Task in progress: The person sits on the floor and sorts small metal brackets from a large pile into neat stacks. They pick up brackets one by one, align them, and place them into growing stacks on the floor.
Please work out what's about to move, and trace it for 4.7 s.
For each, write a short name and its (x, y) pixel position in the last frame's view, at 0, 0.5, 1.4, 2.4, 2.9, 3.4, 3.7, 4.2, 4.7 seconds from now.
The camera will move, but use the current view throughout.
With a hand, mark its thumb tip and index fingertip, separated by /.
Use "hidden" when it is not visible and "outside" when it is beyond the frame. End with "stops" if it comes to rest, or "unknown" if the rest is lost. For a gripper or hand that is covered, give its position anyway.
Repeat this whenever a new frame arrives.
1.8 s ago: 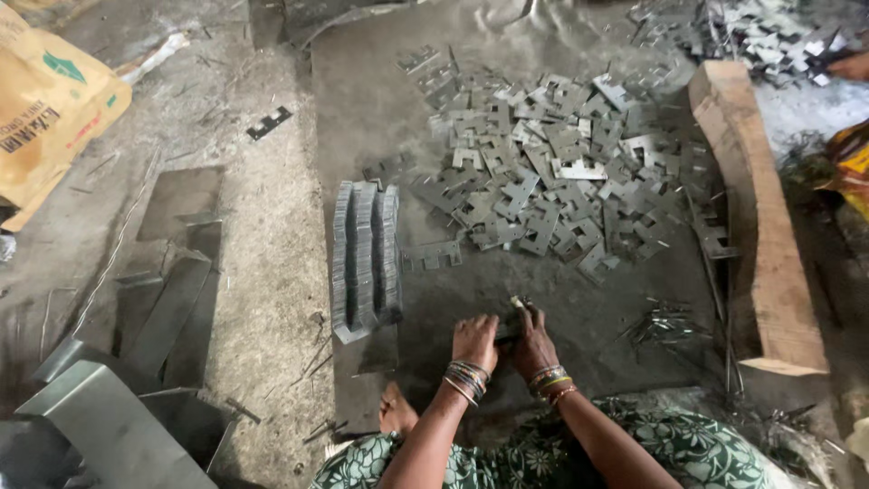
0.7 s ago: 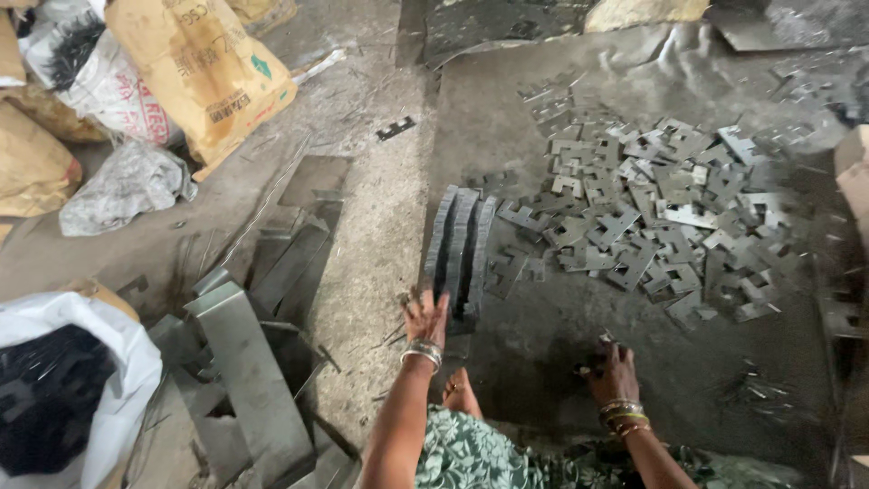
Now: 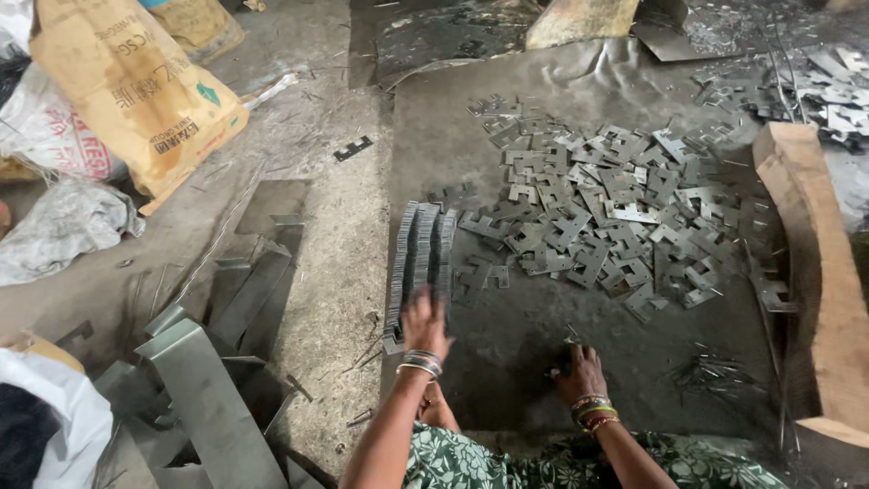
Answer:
long bent wire tongs: (764, 326) (764, 326) (760, 306) (675, 273) (565, 307) (459, 214) (470, 198) (560, 285) (582, 310)
left hand: (452, 342)/(440, 295) (534, 340)/(504, 304) (502, 375)/(494, 338) (521, 366)/(511, 331) (525, 361)/(514, 327) (521, 348)/(512, 318) (527, 342)/(516, 314) (524, 348)/(514, 320) (520, 348)/(511, 321)
right hand: (556, 372)/(570, 344) (554, 361)/(566, 333) (770, 380)/(773, 384) (632, 313)/(657, 310) (549, 353)/(572, 336) (492, 262)/(503, 238) (514, 224)/(507, 216) (649, 340)/(647, 314) (654, 351)/(641, 332)

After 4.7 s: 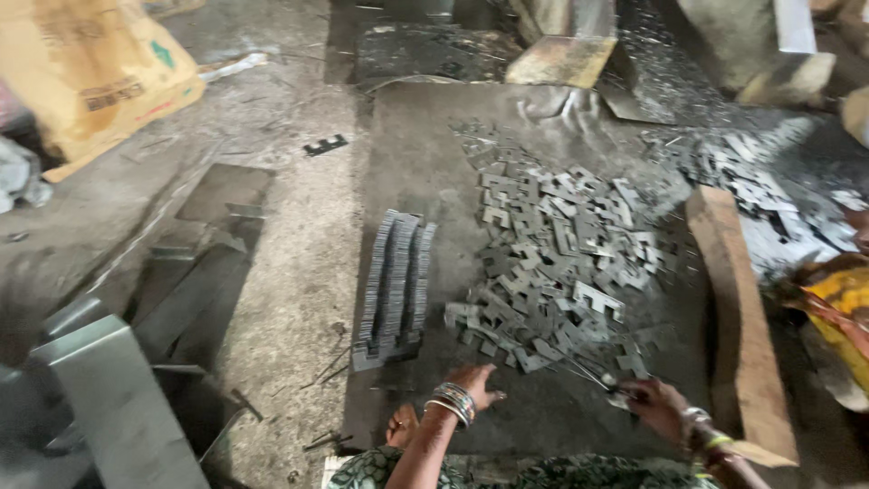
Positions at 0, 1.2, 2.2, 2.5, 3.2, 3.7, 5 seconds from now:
long bent wire tongs: (573, 364) (679, 363) stops
left hand: (503, 397)/(491, 366) (495, 404)/(484, 372) (517, 393)/(507, 370) (519, 387)/(512, 376) (510, 364)/(499, 355) (505, 373)/(493, 354) (477, 346)/(498, 337)
right hand: (625, 402)/(612, 383) (700, 416)/(701, 396) (616, 363)/(631, 352) (630, 348)/(639, 341) (560, 379)/(544, 366) (573, 386)/(559, 367) (559, 365)/(555, 338)

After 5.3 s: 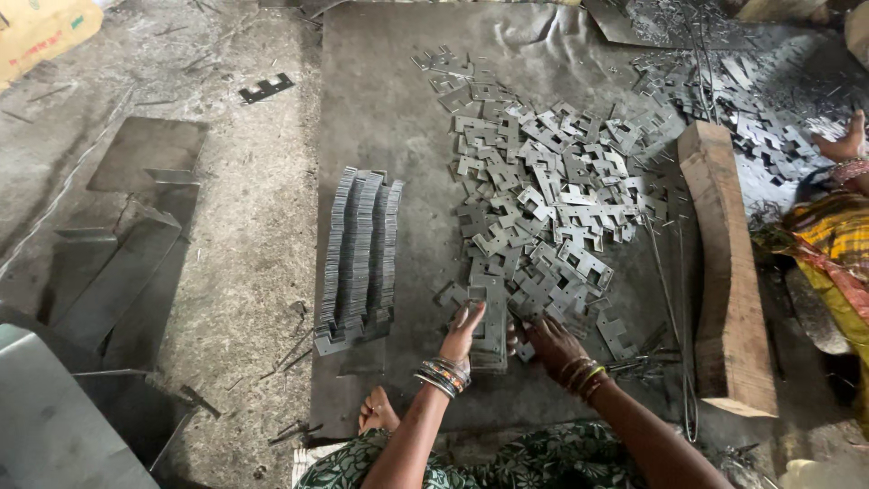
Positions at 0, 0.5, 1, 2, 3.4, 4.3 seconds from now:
left hand: (477, 304)/(484, 304) (466, 302)/(469, 295) (484, 313)/(477, 301) (487, 311)/(487, 305) (475, 303)/(478, 303) (463, 297)/(489, 314)
right hand: (541, 346)/(525, 323) (541, 307)/(536, 291) (530, 309)/(521, 287) (537, 311)/(533, 290) (552, 307)/(550, 280) (556, 317)/(558, 301)

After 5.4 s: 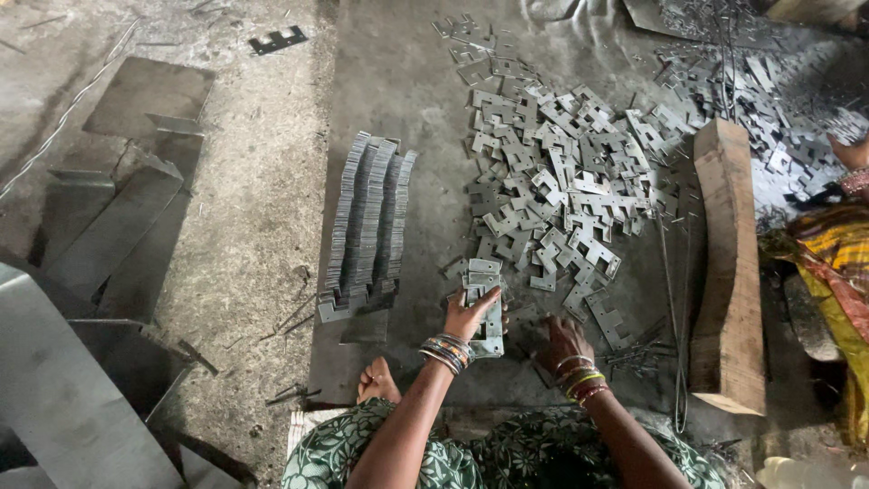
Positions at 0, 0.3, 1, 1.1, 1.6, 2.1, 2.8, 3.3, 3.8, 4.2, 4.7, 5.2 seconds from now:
gathered stack of E-shaped metal brackets: (483, 310) (481, 310) (486, 317) (486, 314) (484, 318) (482, 316) (463, 297) (467, 302) (479, 313) stops
left hand: (496, 293)/(495, 291) (495, 292)/(494, 287) (483, 282)/(494, 293) (482, 281)/(492, 290) (465, 284)/(467, 275) (471, 281)/(482, 288) (451, 268)/(452, 264) (457, 276)/(467, 276) (476, 284)/(486, 284) (493, 298)/(490, 290) stops
right hand: (529, 351)/(540, 320) (515, 323)/(511, 307) (530, 357)/(535, 352) (530, 353)/(536, 344) (573, 311)/(582, 293) (586, 306)/(590, 289) (471, 318)/(463, 291) (558, 344)/(575, 341) (556, 338)/(568, 329) (529, 343)/(534, 313) (530, 334)/(536, 317) (540, 336)/(547, 327)

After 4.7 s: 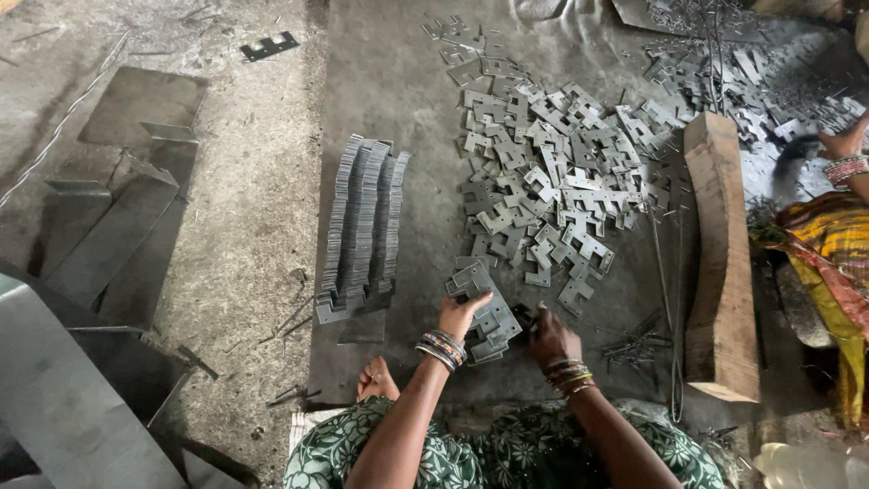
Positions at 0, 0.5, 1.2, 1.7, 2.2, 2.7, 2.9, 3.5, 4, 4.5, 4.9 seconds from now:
gathered stack of E-shaped metal brackets: (485, 312) (481, 311) (483, 312) (491, 317) (492, 352) (474, 351) (468, 333) (476, 336) (482, 346) (479, 336) (471, 342)
left hand: (487, 296)/(483, 287) (486, 295)/(482, 286) (492, 288)/(486, 280) (500, 304)/(494, 289) (484, 355)/(489, 342) (479, 331)/(458, 320) (455, 288)/(449, 298) (461, 304)/(459, 308) (463, 315)/(458, 291) (459, 310)/(443, 312) (458, 311)/(436, 305)
right hand: (529, 330)/(535, 314) (540, 332)/(547, 323) (624, 315)/(622, 309) (534, 306)/(524, 273) (505, 368)/(529, 315) (484, 356)/(486, 339) (485, 341)/(487, 320) (482, 350)/(490, 310) (481, 353)/(512, 305) (489, 351)/(500, 308) (484, 353)/(485, 323)

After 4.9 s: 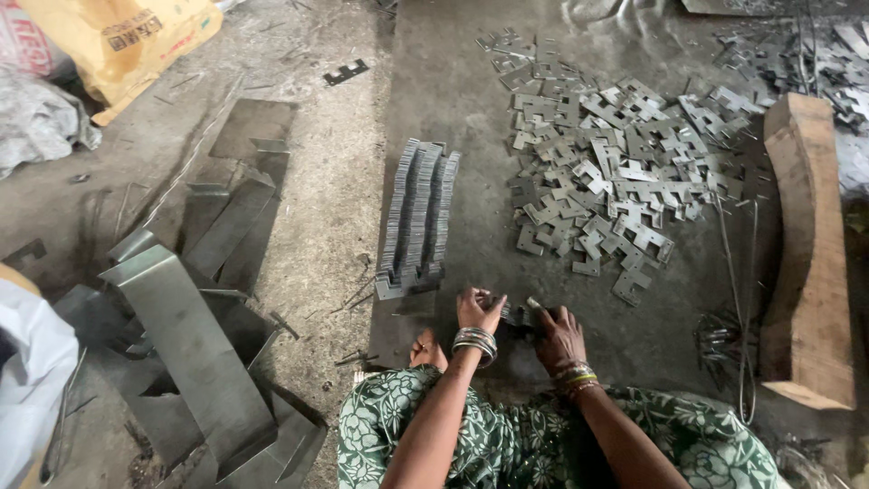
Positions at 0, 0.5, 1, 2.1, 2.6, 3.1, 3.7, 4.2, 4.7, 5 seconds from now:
gathered stack of E-shaped metal brackets: (517, 319) (515, 315) (518, 313) (420, 288) (417, 288) (420, 288) (408, 284) stops
single E-shaped metal bracket: (631, 284) (631, 284) (631, 284) (631, 284) (631, 284) (631, 284) (631, 284) (622, 271) (617, 304) (617, 304)
left hand: (508, 292)/(487, 287) (402, 296)/(371, 257) (407, 289)/(388, 254) (407, 305)/(384, 263) (385, 291)/(389, 261) (382, 294)/(399, 256) (431, 298)/(426, 255) (495, 264)/(496, 262) (504, 279)/(504, 274) (511, 282)/(509, 276)
right hand: (535, 336)/(535, 306) (530, 334)/(532, 307) (537, 324)/(543, 307) (445, 298)/(466, 250) (426, 301)/(459, 256) (445, 308)/(450, 263) (506, 323)/(504, 292) (619, 278)/(627, 258) (635, 252)/(640, 231) (624, 239)/(626, 210)

